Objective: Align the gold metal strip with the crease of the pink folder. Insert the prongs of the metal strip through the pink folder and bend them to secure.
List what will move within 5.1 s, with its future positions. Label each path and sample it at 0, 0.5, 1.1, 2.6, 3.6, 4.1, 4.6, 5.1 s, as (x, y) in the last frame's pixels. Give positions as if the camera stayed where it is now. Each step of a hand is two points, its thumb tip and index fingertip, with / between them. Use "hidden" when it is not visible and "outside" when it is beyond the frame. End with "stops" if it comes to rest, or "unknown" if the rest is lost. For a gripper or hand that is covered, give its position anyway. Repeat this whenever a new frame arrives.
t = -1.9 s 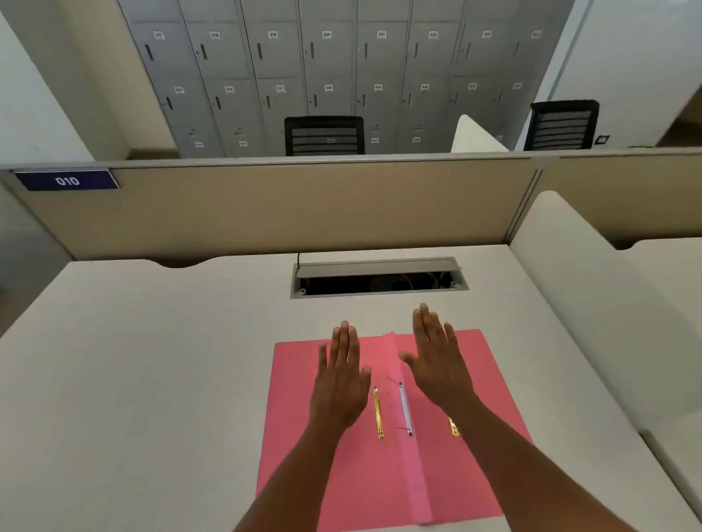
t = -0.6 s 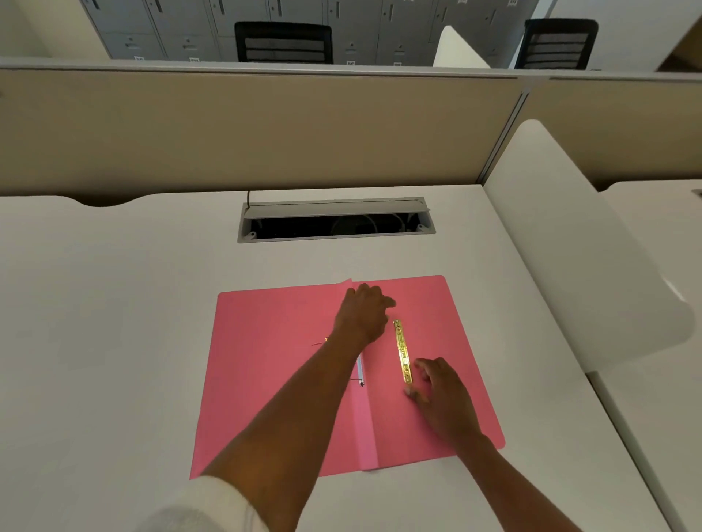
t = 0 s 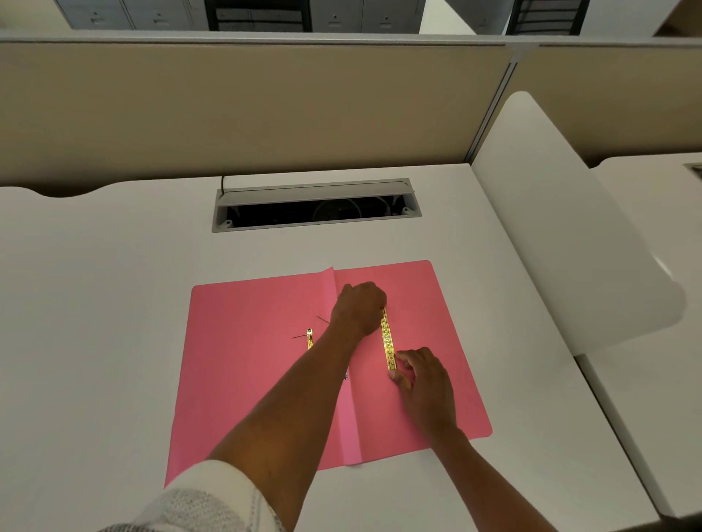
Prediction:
wide gold metal strip: (388, 342) (388, 342) (391, 340) (298, 351) (317, 354) stops
left hand: (377, 306)/(380, 304) (363, 309)/(370, 307) (389, 310)/(378, 302) (306, 350)/(310, 350) (323, 352)/(325, 353) stops
right hand: (393, 372)/(398, 359) (393, 371)/(398, 358) (393, 371)/(398, 359) (347, 383)/(337, 372) (340, 376)/(333, 371) (342, 336)/(336, 323) (329, 330)/(323, 325) (330, 331)/(324, 325)

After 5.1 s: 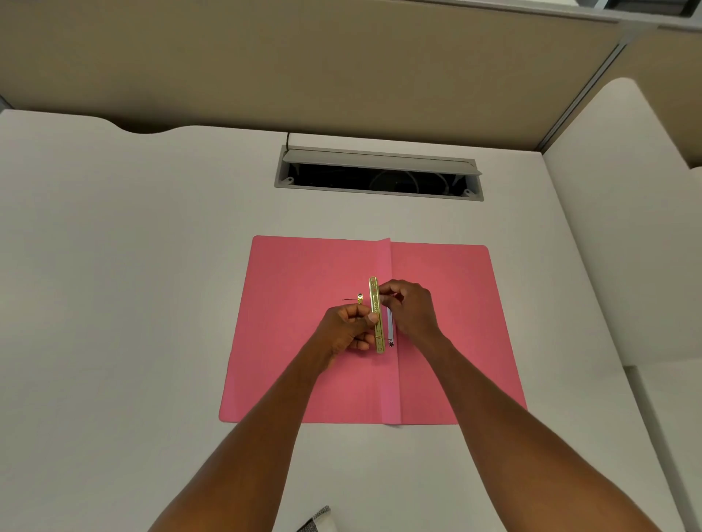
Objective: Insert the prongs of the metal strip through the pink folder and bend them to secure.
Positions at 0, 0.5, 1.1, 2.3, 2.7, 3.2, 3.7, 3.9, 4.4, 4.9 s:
wide gold metal strip: (377, 315) (379, 316) (387, 319) stops
left hand: (377, 316)/(378, 320) (377, 317)/(378, 320) (382, 322)/(380, 321) (396, 329)/(395, 308) (396, 328)/(392, 304) (394, 327)/(392, 304) (395, 328)/(391, 303) (396, 329)/(391, 301) stops
right hand: (381, 299)/(376, 292) (386, 297)/(379, 287) (393, 317)/(391, 322) (394, 297)/(393, 292) (396, 284)/(395, 281) (392, 286)/(393, 282) (399, 289)/(401, 287) (400, 289)/(402, 287) (400, 284)/(399, 282) (393, 284)/(392, 277)

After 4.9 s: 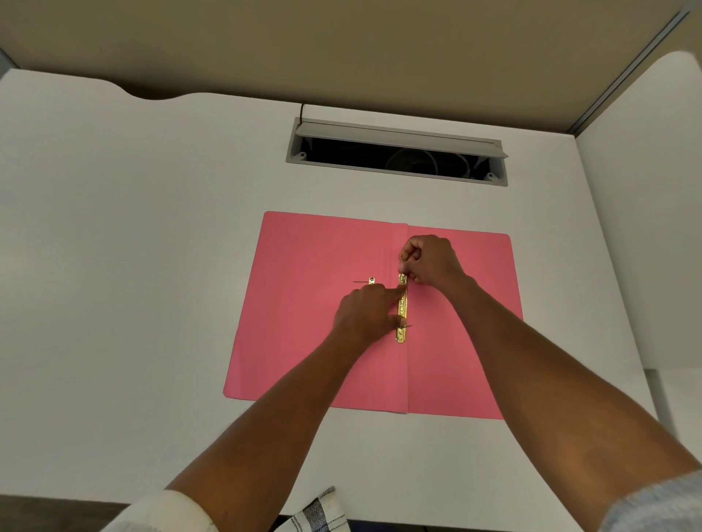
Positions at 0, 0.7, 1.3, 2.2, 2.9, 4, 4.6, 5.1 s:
right hand: (406, 271)/(406, 263) (406, 272)/(408, 263) (404, 315)/(412, 333) (409, 347)/(399, 338) (410, 346)/(401, 338) (420, 348)/(405, 342) (416, 353)/(405, 345) (405, 355)/(402, 346)

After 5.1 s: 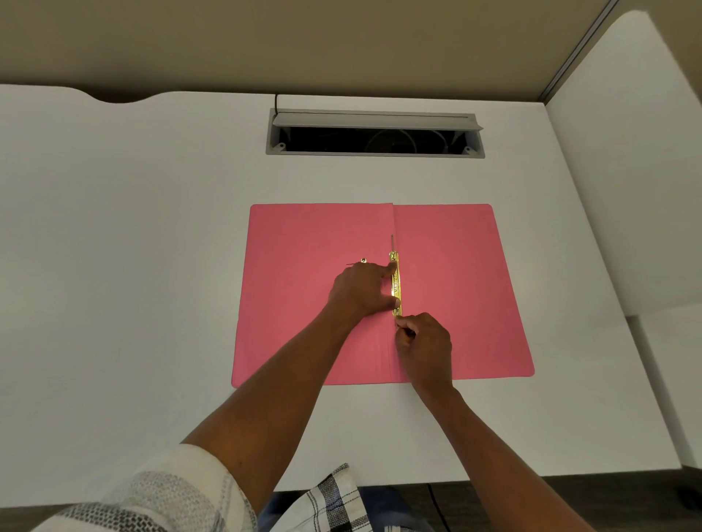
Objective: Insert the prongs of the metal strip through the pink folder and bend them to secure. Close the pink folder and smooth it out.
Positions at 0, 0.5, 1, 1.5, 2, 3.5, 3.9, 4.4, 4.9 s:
pink folder: (380, 287) (380, 287) (380, 287) (380, 287) (385, 291) (381, 286) (393, 280) (438, 279) (429, 288)
left hand: (397, 300)/(393, 261) (398, 301)/(394, 261) (387, 302)/(391, 271) (302, 283)/(287, 259) (272, 265)/(237, 259) (258, 181)/(299, 203) (368, 242)/(382, 252) (401, 247)/(402, 257) (397, 284)/(382, 251)
right hand: (403, 328)/(399, 319) (407, 328)/(407, 320) (414, 317)/(414, 304) (427, 298)/(450, 267) (428, 299)/(452, 266) (410, 294)/(436, 263) (425, 292)/(437, 267) (540, 255)/(492, 281) (493, 294)/(498, 285)

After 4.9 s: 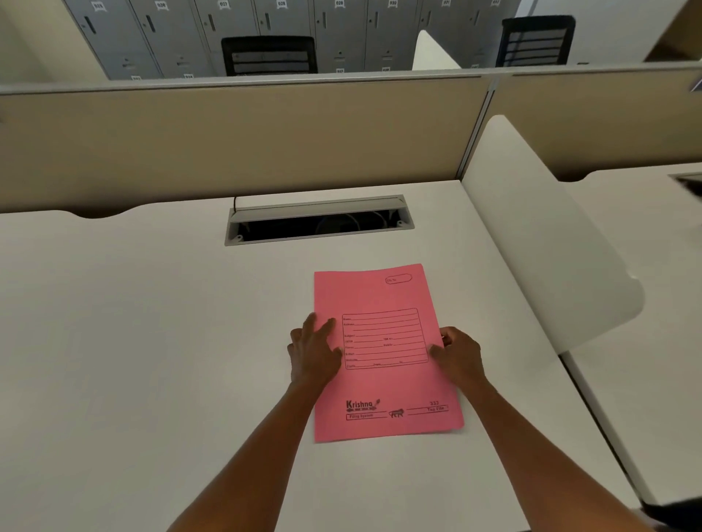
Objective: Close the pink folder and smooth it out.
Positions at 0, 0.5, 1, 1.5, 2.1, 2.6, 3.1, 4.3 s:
pink folder: (382, 349) (380, 350) (367, 346) (292, 342) (198, 296) (169, 263) stops
left hand: (341, 349)/(326, 319) (338, 342)/(319, 341) (316, 332)/(306, 328) (235, 330)/(232, 328) (142, 293)/(139, 294) (118, 261)/(117, 256) (126, 254)/(122, 251) (184, 271)/(171, 249)
right hand: (429, 348)/(434, 338) (426, 354)/(435, 338) (407, 346)/(428, 329) (350, 342)/(353, 341) (246, 296)/(256, 292) (208, 263)/(220, 245) (209, 259)/(221, 244) (189, 271)/(207, 245)

